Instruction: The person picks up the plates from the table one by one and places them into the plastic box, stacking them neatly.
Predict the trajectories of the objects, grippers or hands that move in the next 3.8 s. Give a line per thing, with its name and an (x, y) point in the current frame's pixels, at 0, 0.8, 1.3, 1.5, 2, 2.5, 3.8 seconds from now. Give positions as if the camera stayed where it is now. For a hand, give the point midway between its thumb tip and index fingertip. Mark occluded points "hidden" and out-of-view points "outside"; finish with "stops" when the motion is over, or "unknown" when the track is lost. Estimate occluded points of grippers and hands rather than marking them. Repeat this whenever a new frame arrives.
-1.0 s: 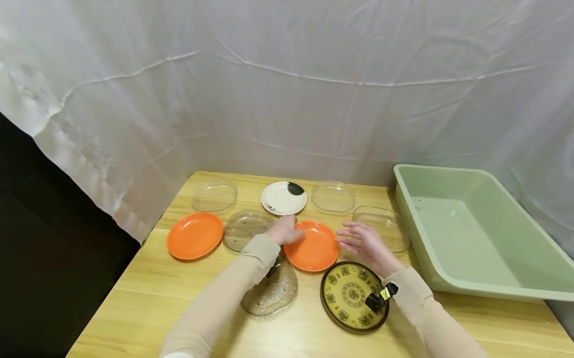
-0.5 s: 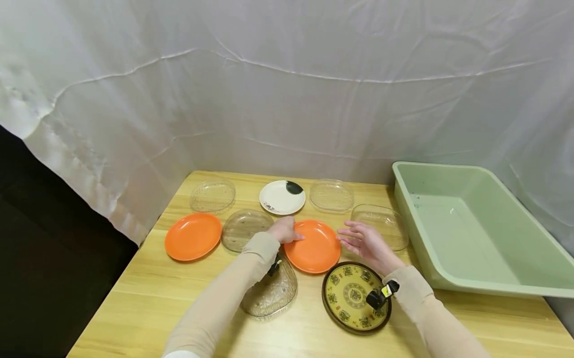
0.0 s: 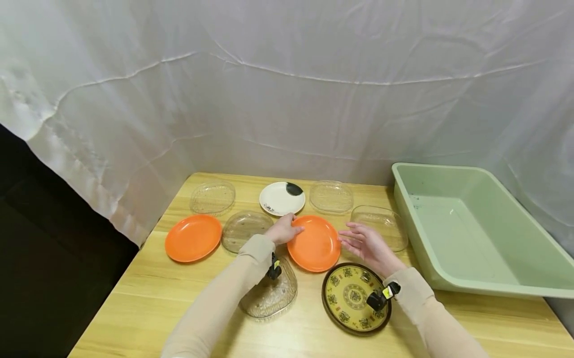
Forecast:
orange plate: (314, 244) (312, 228) (316, 216) (318, 214) (324, 214) (330, 217) (355, 211)
left hand: (303, 226) (297, 212) (298, 203) (300, 201) (305, 201) (310, 205) (320, 198)
right hand: (349, 225) (351, 222) (352, 212) (353, 209) (348, 208) (352, 208) (377, 205)

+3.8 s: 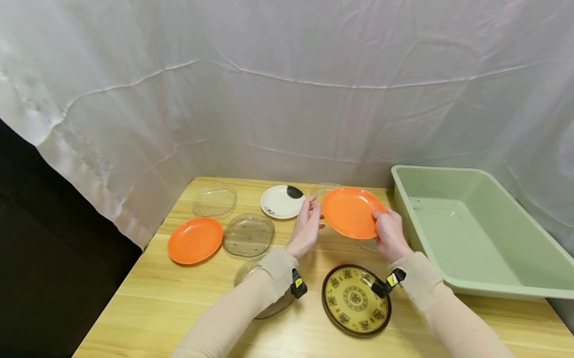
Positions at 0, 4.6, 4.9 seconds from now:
orange plate: (354, 213) (447, 236) (447, 236)
left hand: (320, 199) (436, 260) (404, 241)
right hand: (376, 207) (469, 207) (445, 192)

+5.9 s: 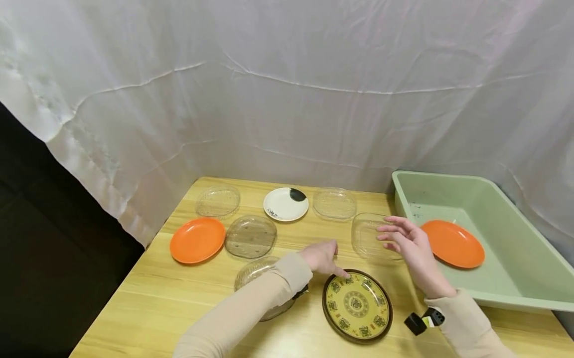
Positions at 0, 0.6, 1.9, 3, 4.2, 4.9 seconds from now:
yellow patterned plate with brown rim: (357, 304) (355, 303) (327, 274) (320, 260) (321, 235) (334, 224)
left hand: (344, 267) (341, 269) (318, 257) (313, 239) (306, 218) (315, 208)
right hand: (385, 224) (371, 235) (355, 239) (354, 242) (357, 233) (361, 218)

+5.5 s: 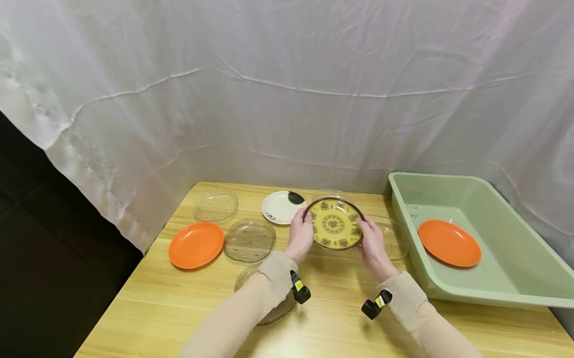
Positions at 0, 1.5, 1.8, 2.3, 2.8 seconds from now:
yellow patterned plate with brown rim: (335, 224) (344, 229) (349, 229) (359, 227) (382, 218)
left hand: (313, 210) (319, 211) (320, 210) (323, 210) (343, 211)
right hand: (358, 217) (367, 221) (372, 222) (385, 220) (408, 212)

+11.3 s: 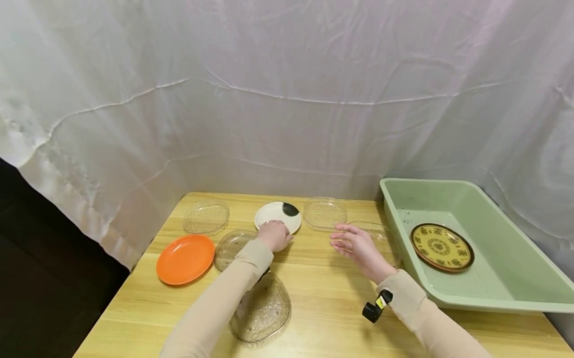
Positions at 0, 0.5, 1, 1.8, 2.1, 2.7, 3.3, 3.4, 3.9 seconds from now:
white plate with dark spot: (278, 219) (289, 232) (297, 245) (298, 246) (302, 247) (307, 248) (307, 246) (306, 245) (310, 236)
left hand: (293, 238) (298, 250) (309, 251) (293, 240) (293, 243) (293, 241) (292, 236) (292, 233) (294, 227)
right hand: (339, 230) (333, 235) (333, 236) (332, 246) (333, 246) (334, 247) (339, 242) (340, 241) (348, 235)

